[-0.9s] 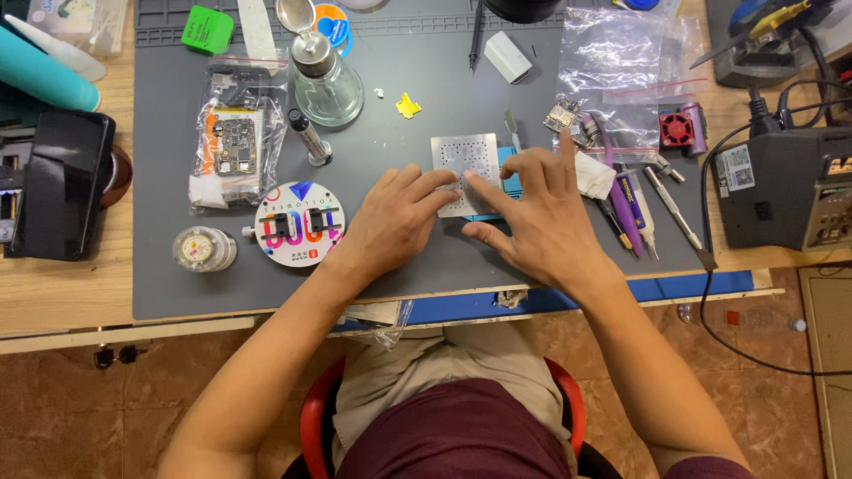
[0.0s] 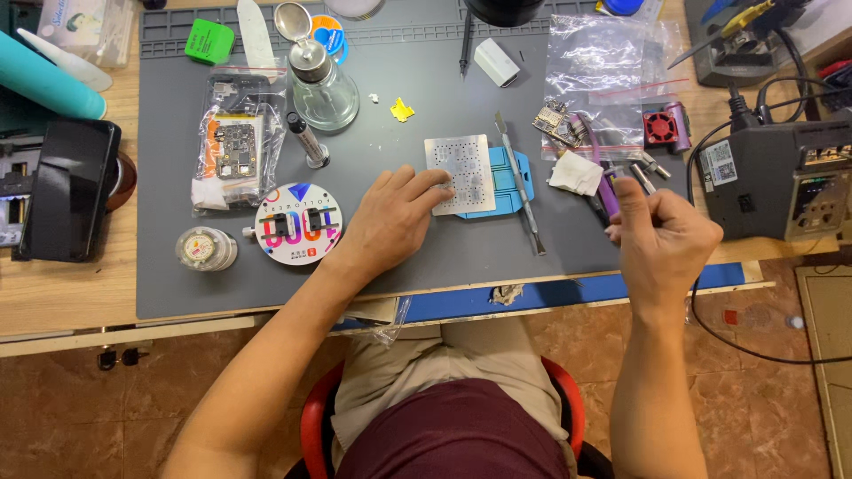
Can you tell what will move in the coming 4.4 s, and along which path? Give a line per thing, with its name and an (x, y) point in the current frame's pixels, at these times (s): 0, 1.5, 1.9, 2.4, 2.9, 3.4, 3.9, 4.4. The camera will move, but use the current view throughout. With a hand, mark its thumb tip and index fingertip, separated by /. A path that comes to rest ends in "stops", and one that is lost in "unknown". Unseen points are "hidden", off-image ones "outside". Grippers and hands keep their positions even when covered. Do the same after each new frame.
slim metal spatula tool: (519, 184) (446, 72) (414, 75) (406, 69) stops
small grey metal piece: hidden hidden hidden (508, 121) (512, 124) (496, 142) (469, 179) (467, 178)
left hand: (421, 202)/(446, 193) (437, 200)/(453, 199) (441, 198)/(456, 196) (437, 199)/(452, 197) (435, 202)/(456, 199) (426, 198)/(445, 198) stops
right hand: (624, 179)/(624, 234) (452, 65)/(450, 67) (421, 68)/(422, 78) (518, 70)/(535, 100) (515, 129)/(509, 114) (502, 140)/(508, 133) (475, 177)/(479, 180) (482, 182)/(477, 170)

